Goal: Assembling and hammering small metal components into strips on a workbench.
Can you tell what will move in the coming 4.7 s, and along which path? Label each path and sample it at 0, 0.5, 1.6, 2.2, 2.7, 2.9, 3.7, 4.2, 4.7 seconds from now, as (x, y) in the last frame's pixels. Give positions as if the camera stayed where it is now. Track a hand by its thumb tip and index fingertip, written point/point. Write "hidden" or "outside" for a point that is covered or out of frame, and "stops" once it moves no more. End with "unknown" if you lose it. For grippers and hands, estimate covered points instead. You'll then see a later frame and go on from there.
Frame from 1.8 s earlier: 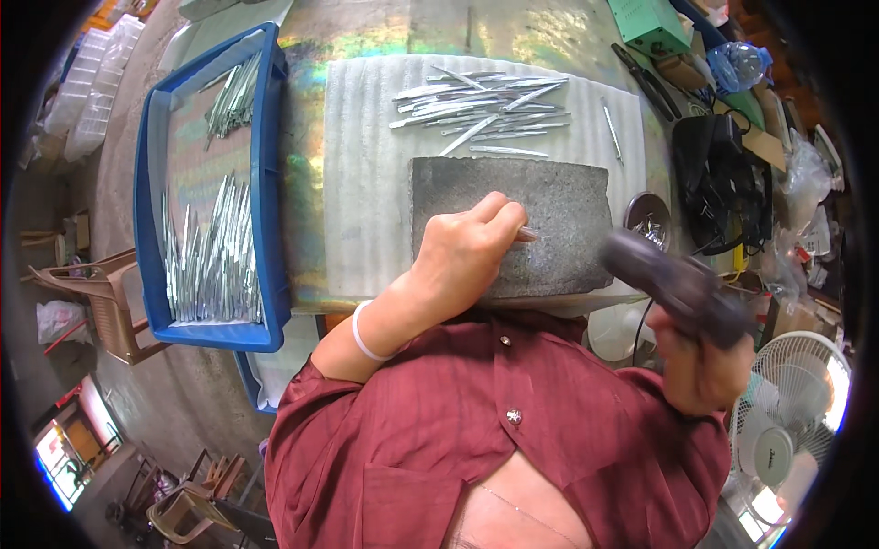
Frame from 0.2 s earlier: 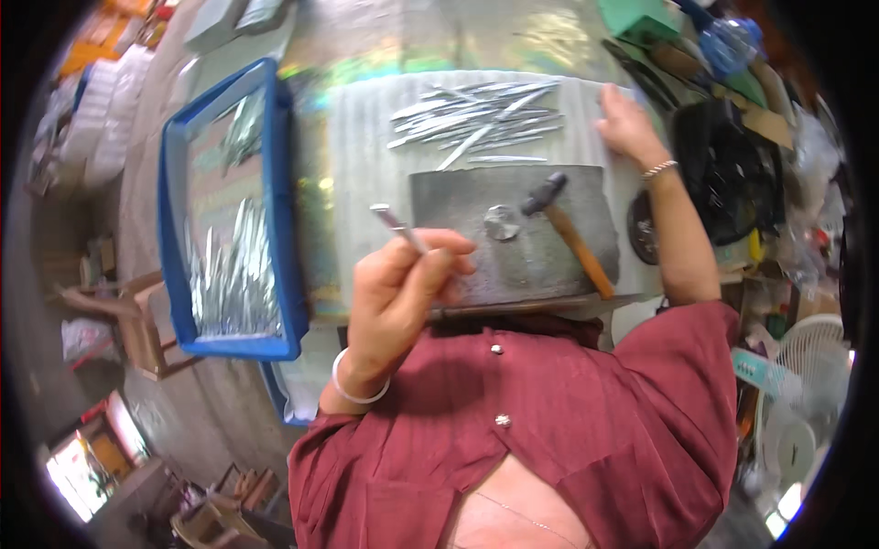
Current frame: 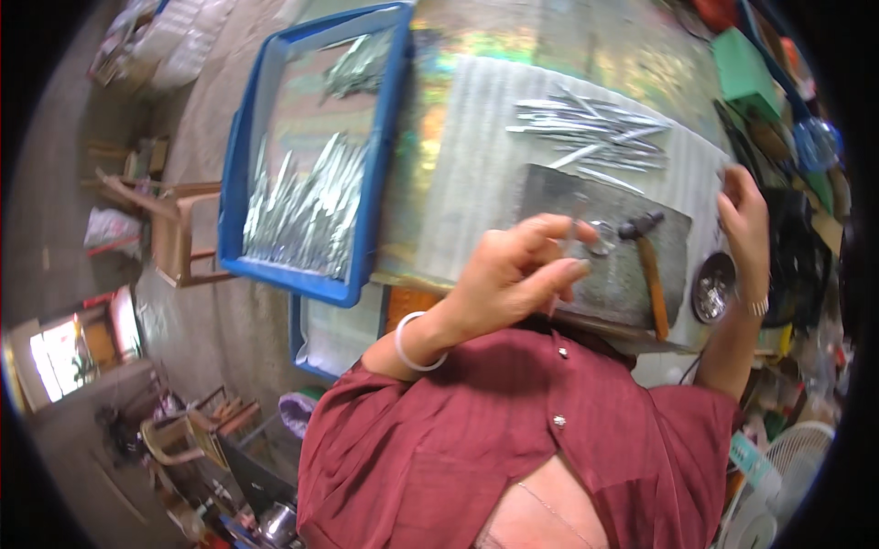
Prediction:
tapered silver metal strip: (567, 254) (579, 267) (586, 306) (587, 274) (587, 246) (579, 246) (575, 314) (573, 290) (563, 274)
silver compass leg with screws: (722, 185) (601, 306) (592, 308) (613, 309) (716, 205) (705, 202) (697, 188) stops
left hand: (574, 265)/(585, 239) (576, 286)/(585, 259) (606, 283)/(594, 288) unknown
right hand: (722, 197)/(721, 174) (612, 286)/(611, 276) (617, 246)/(620, 266) (638, 236)/(637, 254) (728, 169)/(723, 179) (714, 170)/(718, 163) (587, 290)/(581, 286) (580, 258)/(571, 259) (566, 240)/(559, 243)

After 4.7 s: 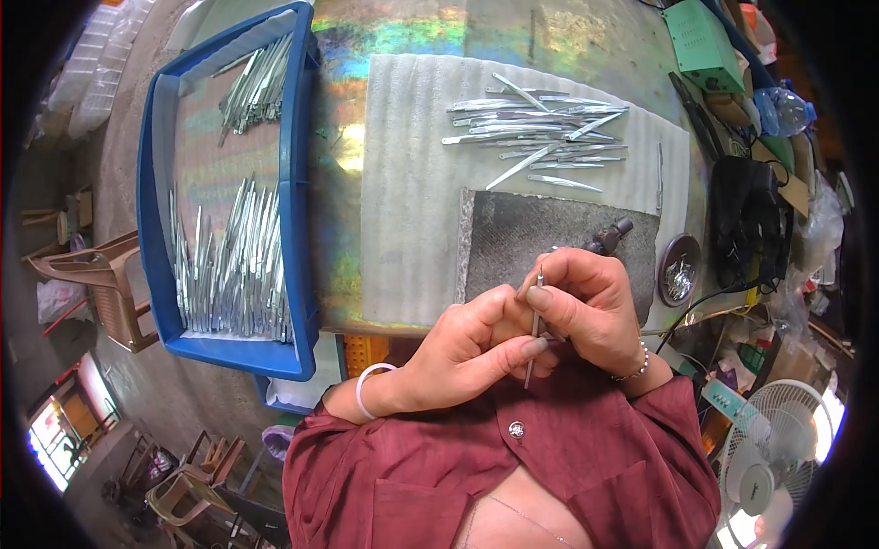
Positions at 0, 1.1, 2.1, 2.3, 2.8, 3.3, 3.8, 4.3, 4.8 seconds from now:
tapered silver metal strip: (534, 329) (533, 351) (529, 348) (491, 308) (503, 334) (563, 327) (562, 344) (557, 350) (567, 365)
silver compass leg with screws: (659, 178) (659, 178) (659, 178) (659, 178) (658, 155) (583, 356) (586, 351) (564, 353) (574, 364)
left hand: (532, 339)/(539, 329) (544, 369)/(517, 358) (524, 353)/(532, 340) (464, 310)/(473, 291) (498, 320)/(508, 292) (558, 338)/(561, 324) (560, 358)/(553, 350) (569, 322)/(565, 320) (592, 341)/(572, 341)
right hand: (536, 295)/(527, 295) (550, 304)/(524, 312) (536, 313)/(533, 311) (554, 334)/(547, 306) (659, 157)/(663, 140) (593, 337)/(592, 324) (574, 355)/(582, 344) (578, 276)/(578, 289) (591, 287)/(585, 299)

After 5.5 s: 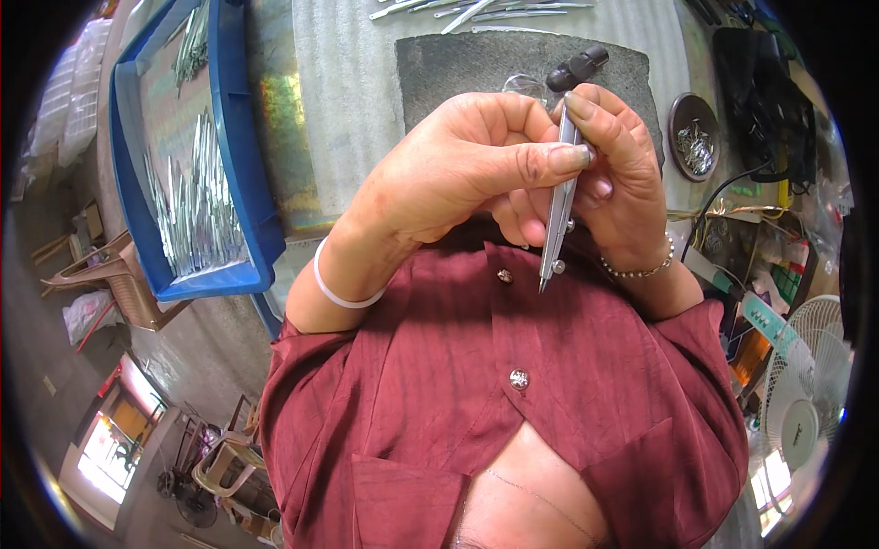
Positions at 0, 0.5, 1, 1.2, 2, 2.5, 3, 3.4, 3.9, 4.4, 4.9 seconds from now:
ball-peen hammer with wooden handle: (578, 70) (578, 70) (578, 70) (578, 70) (578, 70) (607, 105) (620, 101) (629, 96) (661, 30) (744, 91) (794, 180)
tapered silver metal strip: (556, 195) (575, 191) (572, 174) (572, 166) (473, 152) (468, 74) (465, 80) (477, 87) (556, 127) (545, 115) (551, 122)
silver compass leg with screws: (567, 198) (583, 196) (578, 181) (578, 174) (653, 11) (649, 30) stops
left hand: (578, 149)/(561, 163) (609, 156)/(580, 159) (600, 130)/(573, 147) (596, 120)/(573, 143) (483, 157)/(484, 140) (517, 106)/(518, 93) (509, 99)/(510, 93) (513, 104)/(517, 97) (522, 122)/(531, 110) stops
right hand: (585, 98)/(582, 133) (618, 103)/(602, 123) (612, 93)/(603, 122) (610, 87)/(603, 121) (645, 4)/outside (622, 162)/(626, 113) (625, 149)/(628, 105) (622, 154)/(613, 112) (610, 157)/(610, 100) (700, 212)/(720, 122) (678, 209)/(684, 126)

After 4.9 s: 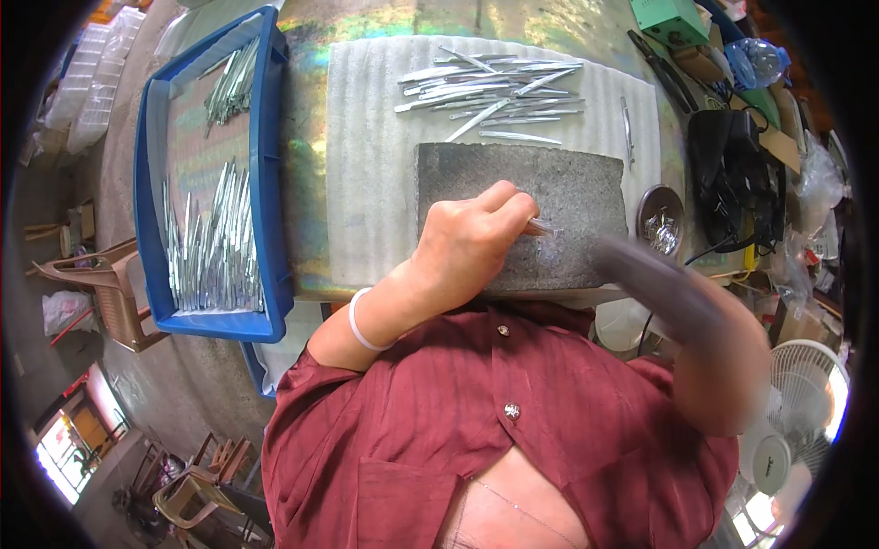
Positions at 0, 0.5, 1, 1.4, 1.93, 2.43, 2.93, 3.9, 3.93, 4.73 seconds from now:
ball-peen hammer with wooden handle: (666, 295) (603, 197) (586, 204) stops
tapered silver metal strip: (536, 225) (451, 163) (487, 195) (486, 238) (524, 225) (526, 250) (528, 254) (511, 279) (512, 278) (548, 259)
silver compass leg with screws: (628, 132) (628, 132) (628, 132) (641, 118) (550, 258) (544, 245) (545, 245) (520, 281) (521, 280) (556, 260)
left hand: (516, 221)/(522, 217) (487, 183)/(504, 190) (501, 198)/(511, 174) (498, 237)/(508, 208) (522, 250)/(526, 218) (519, 268)/(518, 251) (516, 273)/(521, 260) (540, 246)/(519, 254) (542, 247)/(521, 256) (582, 227)/(554, 240)
right hand: (626, 297)/(630, 242) (613, 229)/(615, 182) (637, 132)/(643, 115) (639, 116)/(643, 103) (564, 236)/(545, 217) (532, 257)/(537, 242) (535, 257)/(540, 245) (535, 199)/(537, 218) (538, 200)/(539, 220) (577, 190)/(570, 206)

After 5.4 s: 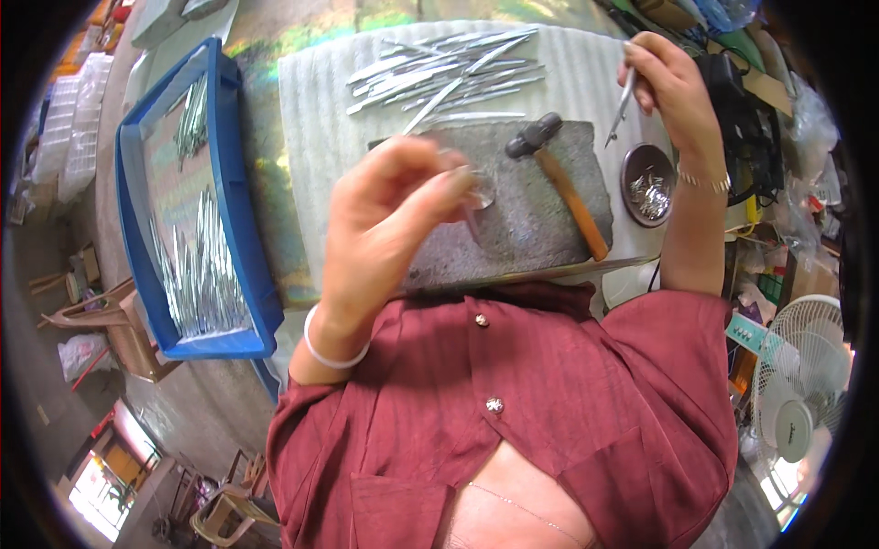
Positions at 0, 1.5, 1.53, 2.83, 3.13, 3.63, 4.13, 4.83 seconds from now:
ball-peen hammer with wooden handle: (560, 183) (560, 183) (560, 183) (560, 183) (560, 183) (560, 183) (558, 172) (659, 172)
tapered silver metal strip: (466, 209) (440, 292) (437, 291) (299, 247) (338, 188) stops
silver compass leg with screws: (622, 104) (597, 85) stops
tapered silver metal strip: (433, 104) (433, 104) (433, 104) (433, 104) (433, 104) (439, 99) (363, 102) (400, 217)
left hand: (457, 176)/(452, 173) (443, 303)/(441, 299) (441, 300)/(441, 299) (300, 233)/(301, 219) (340, 183)/(325, 171) (420, 121)/(405, 115) (369, 111)/(351, 111) (417, 213)/(422, 200)
right hand: (627, 46)/(622, 62) (424, 250)/(429, 253) (423, 247)/(428, 251) (455, 243)/(441, 213) (542, 226)/(537, 208) (557, 219)/(555, 200) (568, 210)/(579, 179) (659, 189)/(665, 178)

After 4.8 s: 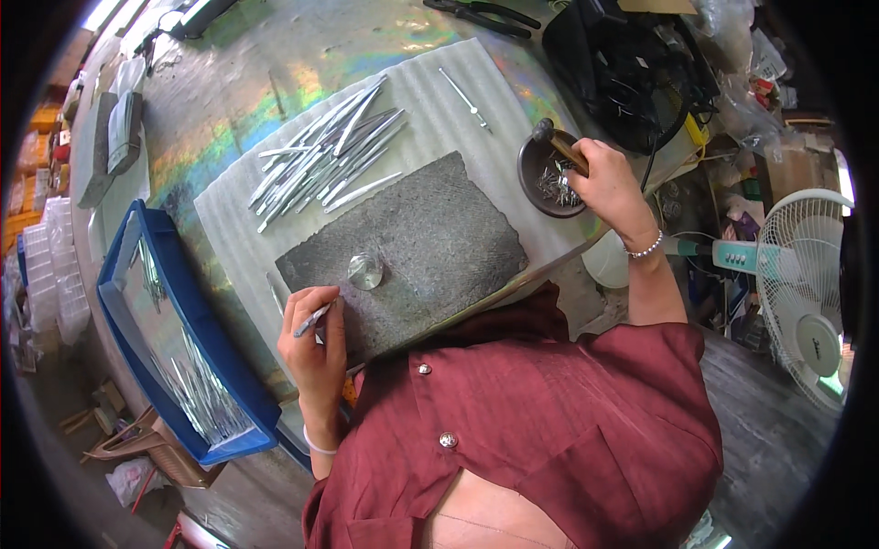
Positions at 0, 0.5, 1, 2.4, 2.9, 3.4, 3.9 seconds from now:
ball-peen hammer with wooden handle: (567, 152) (564, 145) (561, 134) (390, 244) (388, 244) (405, 228) (405, 227)
tapered silver metal strip: (315, 318) (308, 311) (281, 312) (304, 317) (300, 293) (320, 291) (319, 291)
left hand: (335, 303)/(332, 293) (337, 301)/(332, 292) (315, 315)/(306, 294) (321, 318)/(332, 306) (347, 289)/(344, 282) (358, 281)/(358, 278) (357, 280)/(356, 279)
right hand: (574, 169)/(578, 154) (573, 164)/(578, 156) (552, 170)/(557, 171) (386, 294)/(376, 269) (394, 277)/(383, 241) (399, 267)/(397, 245) (406, 268)/(395, 244)

